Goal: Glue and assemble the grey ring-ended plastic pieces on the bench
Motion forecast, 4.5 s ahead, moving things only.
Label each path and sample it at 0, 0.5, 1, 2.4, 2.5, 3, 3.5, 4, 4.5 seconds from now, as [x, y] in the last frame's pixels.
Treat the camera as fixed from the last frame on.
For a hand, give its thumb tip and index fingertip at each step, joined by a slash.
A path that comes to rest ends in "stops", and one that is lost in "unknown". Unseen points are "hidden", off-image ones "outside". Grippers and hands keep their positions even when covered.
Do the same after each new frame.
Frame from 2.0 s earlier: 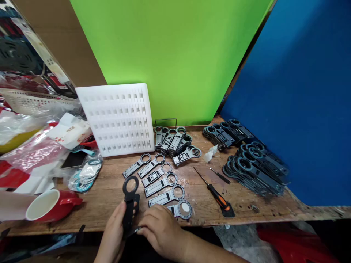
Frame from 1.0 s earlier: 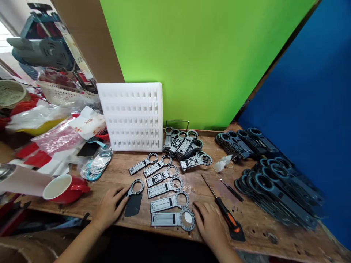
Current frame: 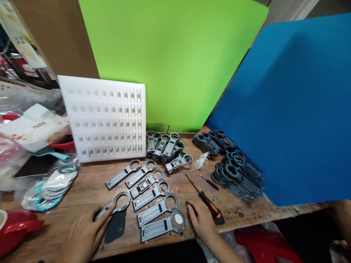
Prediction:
small white glue bottle: [200, 162] [200, 162] [201, 174] [181, 206] [181, 206] [181, 206] [180, 205] [182, 199] [187, 196]
left hand: [109, 219]/[114, 204] [122, 226]/[129, 208] [166, 231]/[167, 220] stops
right hand: [190, 206]/[186, 203] [210, 165]/[203, 164] [205, 168]/[202, 169] [177, 203]/[180, 209] [177, 204]/[179, 209] [176, 203]/[179, 209] [175, 202]/[179, 207] [178, 194]/[179, 201] [184, 191]/[185, 199]

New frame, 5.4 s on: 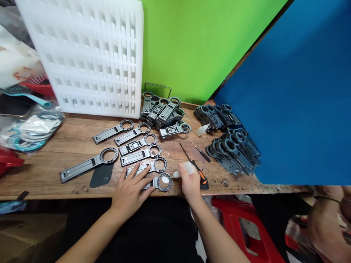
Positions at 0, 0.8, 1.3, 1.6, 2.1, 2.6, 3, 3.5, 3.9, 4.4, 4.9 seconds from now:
small white glue bottle: [184, 170] [185, 173] [181, 160] [170, 157] [167, 157] [165, 153] [168, 150] [173, 149] [178, 152] [179, 156] [183, 154]
right hand: [180, 164]/[180, 172] [181, 167]/[181, 175] [184, 152]/[182, 159] [169, 153]/[169, 158] [164, 153]/[165, 158] [163, 149]/[164, 155] [166, 145]/[165, 150] [172, 144]/[172, 151] [175, 147]/[176, 152] [175, 153]/[175, 158] [187, 147]/[184, 153]

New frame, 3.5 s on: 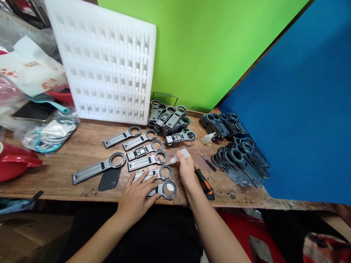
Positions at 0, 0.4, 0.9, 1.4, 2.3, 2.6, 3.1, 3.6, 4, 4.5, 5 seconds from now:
small white glue bottle: [179, 156] [184, 159] [185, 164] [189, 162] [168, 152] [167, 151] [169, 147] [175, 146] [178, 149] [179, 154] [185, 152]
left hand: [158, 194]/[161, 183] [157, 194]/[161, 182] [158, 194]/[161, 182] [158, 194]/[162, 181] [152, 162]/[152, 156] stops
right hand: [178, 151]/[178, 158] [181, 155]/[181, 159] [181, 161]/[181, 165] [193, 155]/[190, 161] [166, 148]/[166, 151] [165, 148]/[165, 149] [167, 143]/[167, 145] [174, 142]/[172, 144] [177, 144]/[177, 147] [176, 150]/[176, 154] [191, 144]/[186, 152]

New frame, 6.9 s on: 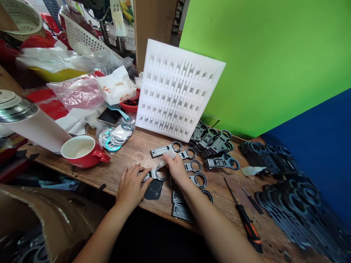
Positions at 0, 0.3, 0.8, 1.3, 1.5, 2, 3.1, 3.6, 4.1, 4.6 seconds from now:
small white glue bottle: [167, 158] [169, 156] [175, 156] [180, 160] [179, 163] [186, 160] [165, 144] [162, 143] [167, 141] [171, 139]
grey ring-ended plastic piece: [165, 150] [165, 150] [165, 150] [165, 150] [165, 150] [165, 150] [148, 156] stops
left hand: [150, 178]/[151, 169] [150, 178]/[151, 169] [150, 178]/[151, 170] [150, 178]/[151, 170] [150, 178]/[151, 169] [155, 166]/[154, 157] [147, 158]/[147, 151] stops
right hand: [164, 154]/[165, 158] [167, 152]/[168, 155] [173, 152]/[174, 157] [177, 158]/[177, 161] [177, 160]/[177, 163] [185, 155]/[184, 160] [163, 140]/[165, 145] [159, 140]/[162, 143] unknown

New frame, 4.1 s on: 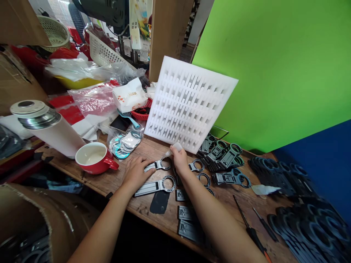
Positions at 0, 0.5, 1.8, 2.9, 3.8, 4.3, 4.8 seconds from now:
small white glue bottle: [175, 152] [179, 150] [198, 158] [242, 195] [192, 200] [191, 198] [193, 189]
grey ring-ended plastic piece: [156, 166] [156, 166] [155, 162] [155, 158] stops
grey ring-ended plastic piece: [190, 167] [190, 167] [190, 167] [188, 177] [169, 213] stops
left hand: [155, 168]/[154, 161] [154, 168]/[154, 161] [155, 166]/[153, 157] [188, 183]/[188, 170] [167, 216]/[172, 203] stops

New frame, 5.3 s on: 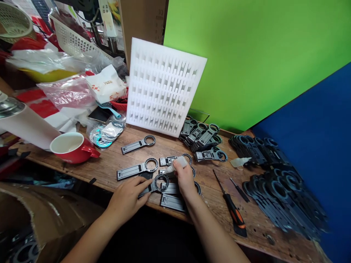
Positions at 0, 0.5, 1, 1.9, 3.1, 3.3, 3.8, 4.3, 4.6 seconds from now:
small white glue bottle: [177, 164] [181, 169] [181, 173] [218, 177] [190, 182] [186, 182] [182, 181] [181, 174] [183, 173]
grey ring-ended plastic piece: [149, 188] [150, 188] [150, 188] [140, 171] [138, 159] stops
grey ring-ended piece with black insert: [174, 160] [174, 160] [174, 160] [174, 160] [162, 191] stops
left hand: [148, 191]/[154, 181] [149, 192]/[153, 180] [149, 191]/[152, 180] [145, 174]/[147, 164] [161, 197]/[167, 187] stops
right hand: [175, 160]/[174, 166] [177, 165]/[177, 168] [178, 170]/[179, 175] [222, 170]/[220, 174] [187, 176]/[187, 181] [182, 178]/[182, 181] [177, 178]/[177, 182] [179, 171]/[179, 175] [181, 169]/[181, 174]

